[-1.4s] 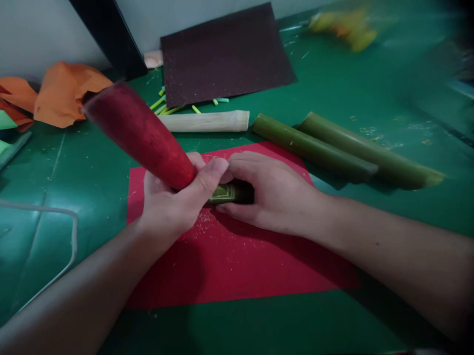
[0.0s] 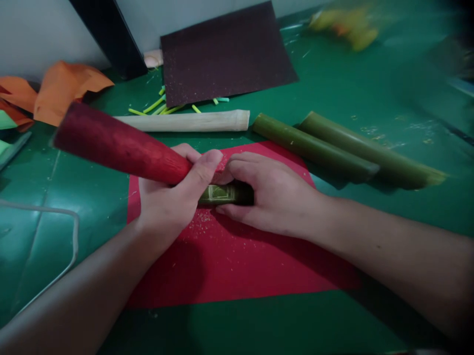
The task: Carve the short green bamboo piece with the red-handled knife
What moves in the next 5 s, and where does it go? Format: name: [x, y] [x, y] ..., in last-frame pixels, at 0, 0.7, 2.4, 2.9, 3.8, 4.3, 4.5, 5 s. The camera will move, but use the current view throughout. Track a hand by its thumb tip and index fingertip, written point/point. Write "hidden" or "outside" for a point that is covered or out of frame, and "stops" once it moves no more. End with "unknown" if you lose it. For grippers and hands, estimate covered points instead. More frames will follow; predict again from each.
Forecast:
red-handled carving knife: [133, 153] [156, 143] [138, 177] [146, 156] [148, 168] [126, 167] [132, 150] [145, 142]
left hand: [228, 145]/[208, 177] [243, 160]/[212, 191] [221, 173]/[214, 193] [225, 164]/[213, 187] [223, 173]/[216, 193] [203, 164]/[199, 189] [202, 156]/[197, 186] [217, 158]/[205, 185]

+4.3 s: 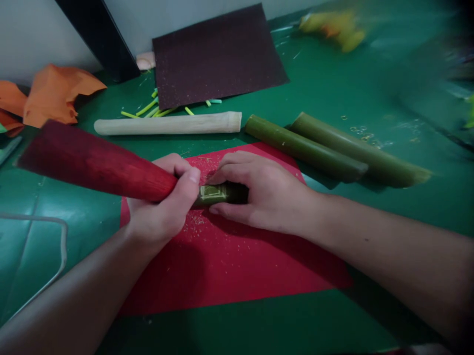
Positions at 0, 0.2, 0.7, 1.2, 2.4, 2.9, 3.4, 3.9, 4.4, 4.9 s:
red-handled carving knife: [115, 173] [121, 155] [134, 147] [133, 150] [157, 150] [139, 144] [124, 150] [157, 150] [124, 151] [162, 158]
short green bamboo piece with carved marks: [218, 195] [218, 197] [218, 197] [219, 198] [222, 201] [220, 200] [216, 200] [224, 198] [218, 197] [229, 194]
left hand: [195, 167]/[191, 192] [194, 160]/[189, 190] [209, 161]/[197, 188] [212, 158]/[201, 180] [218, 165]/[206, 194] [224, 155]/[201, 198] [212, 147]/[198, 181] [222, 165]/[204, 200] [211, 146]/[198, 183] [228, 170]/[205, 205]
right hand: [213, 205]/[209, 189] [214, 205]/[209, 191] [214, 206]/[209, 194] [217, 204]/[210, 193] [218, 204]/[214, 194] [219, 204]/[216, 194] [221, 203]/[217, 192] [220, 203]/[217, 191] [221, 203]/[216, 189] [221, 201]/[224, 193]

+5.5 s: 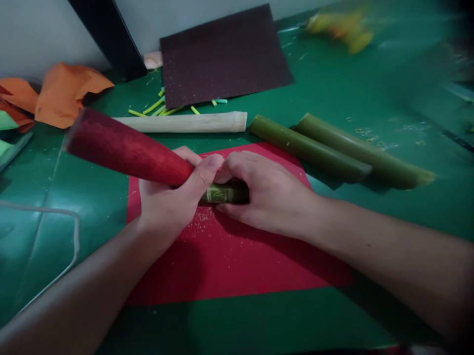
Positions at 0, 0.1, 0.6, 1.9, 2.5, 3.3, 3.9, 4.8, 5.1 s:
red-handled carving knife: [139, 155] [134, 148] [169, 154] [174, 158] [149, 168] [155, 188] [163, 176] [169, 172] [169, 172]
short green bamboo piece with carved marks: [222, 194] [221, 194] [232, 192] [232, 190] [222, 194] [224, 193] [225, 189] stops
left hand: [228, 149]/[207, 178] [230, 149]/[206, 184] [237, 170]/[213, 199] [230, 168]/[211, 194] [206, 153]/[202, 170] [209, 180]/[198, 196] [214, 163]/[200, 191] [215, 165]/[201, 189] [215, 168]/[201, 188]
right hand: [224, 201]/[222, 188] [223, 201]/[222, 187] [224, 198]/[231, 189] [220, 197]/[226, 187] [223, 200]/[219, 185] [221, 200]/[217, 186] stops

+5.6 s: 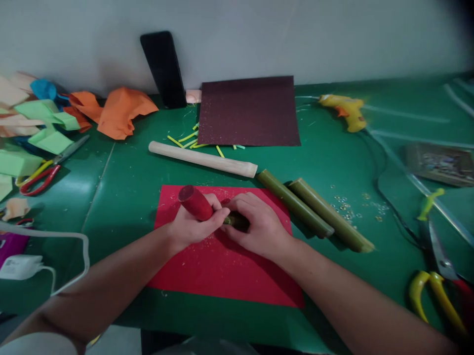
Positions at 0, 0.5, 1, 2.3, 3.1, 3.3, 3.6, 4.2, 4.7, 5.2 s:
red-handled carving knife: [198, 205] [197, 205] [196, 203] [196, 185] [201, 194] [194, 194] [189, 191] [206, 201] [189, 187] [198, 193]
left hand: [228, 209]/[217, 220] [227, 209]/[218, 220] [230, 210]/[217, 219] [215, 195]/[212, 214] [220, 205]/[216, 214] [217, 203]/[214, 211] [214, 197]/[213, 205] [226, 210]/[218, 219] [217, 193]/[213, 204] [223, 202]/[215, 215]

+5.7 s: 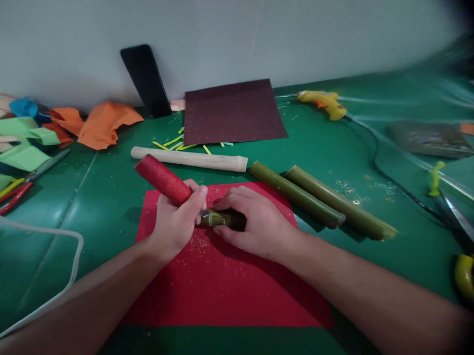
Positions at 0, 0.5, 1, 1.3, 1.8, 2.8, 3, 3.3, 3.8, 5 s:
red-handled carving knife: [167, 183] [174, 185] [160, 192] [165, 188] [168, 183] [166, 180] [162, 185] [163, 188] [180, 215] [178, 231]
short green bamboo piece with carved marks: [220, 219] [222, 218] [221, 218] [220, 219] [220, 219] [219, 218] [218, 219] [219, 218] [231, 214] [228, 208]
left hand: [204, 188]/[199, 207] [209, 196]/[203, 212] [200, 189]/[203, 216] [203, 190]/[201, 214] [201, 186]/[200, 205] [200, 183]/[200, 207] [199, 183]/[200, 207] [203, 185]/[200, 207] [218, 202]/[215, 206] [212, 210]/[214, 215]
right hand: [219, 226]/[215, 214] [218, 225]/[215, 212] [218, 225]/[216, 214] [218, 225]/[215, 214] [219, 225]/[216, 214] [218, 225]/[216, 211] [217, 226]/[216, 212] [220, 224]/[216, 213] [223, 215]/[225, 211] [223, 212]/[227, 207]

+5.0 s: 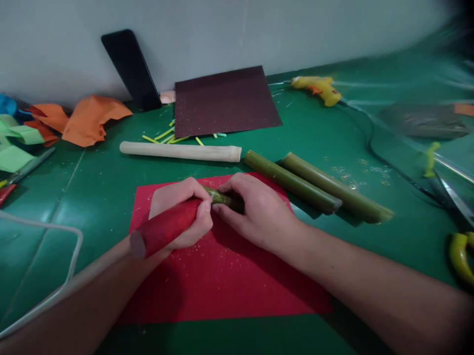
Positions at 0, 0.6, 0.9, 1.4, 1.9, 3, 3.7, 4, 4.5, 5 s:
red-handled carving knife: [170, 225] [164, 213] [171, 213] [166, 205] [162, 197] [161, 197] [142, 194] [144, 192] [134, 187] [162, 177]
short green bamboo piece with carved marks: [223, 199] [221, 196] [222, 199] [221, 202] [218, 204] [219, 205] [215, 204] [215, 204] [211, 209] [215, 214]
left hand: [206, 201]/[209, 207] [205, 193]/[207, 199] [206, 193]/[208, 199] [203, 190]/[207, 197] [202, 186]/[205, 200] [202, 190]/[202, 206] [194, 193]/[195, 214] [195, 192]/[195, 212] [188, 181]/[192, 206] [210, 188]/[196, 212]
right hand: [219, 203]/[222, 199] [217, 200]/[223, 199] [216, 205]/[223, 199] [213, 206]/[220, 204] [209, 208]/[217, 207] [210, 210]/[216, 207] [209, 209]/[219, 208] [209, 209]/[217, 207] [209, 217]/[215, 207] [208, 221]/[210, 209]

